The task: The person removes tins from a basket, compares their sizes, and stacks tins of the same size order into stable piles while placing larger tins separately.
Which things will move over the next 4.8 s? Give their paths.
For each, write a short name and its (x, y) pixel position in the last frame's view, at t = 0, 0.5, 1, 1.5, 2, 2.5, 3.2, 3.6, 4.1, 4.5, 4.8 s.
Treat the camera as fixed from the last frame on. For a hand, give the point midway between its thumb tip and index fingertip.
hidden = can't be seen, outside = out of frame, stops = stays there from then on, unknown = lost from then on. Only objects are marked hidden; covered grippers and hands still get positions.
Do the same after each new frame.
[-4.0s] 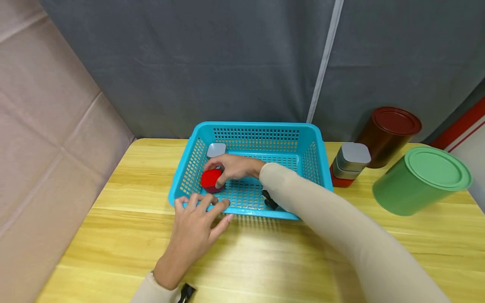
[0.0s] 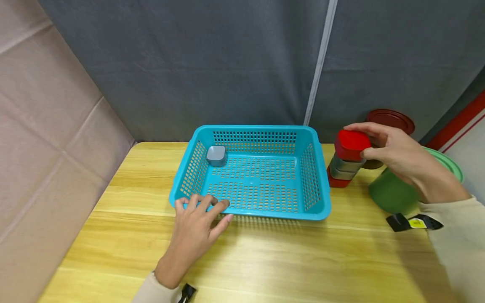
right hand: (354, 140) (359, 141) (360, 141) (360, 140) (358, 136) (356, 131) (342, 127) (327, 128) (298, 129) (277, 127) (267, 126)

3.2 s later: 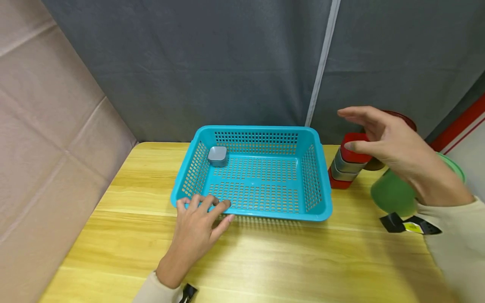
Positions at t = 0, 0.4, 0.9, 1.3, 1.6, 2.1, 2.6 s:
right hand: (344, 128) (328, 129) (299, 129) (279, 127) (269, 127) (255, 125) unknown

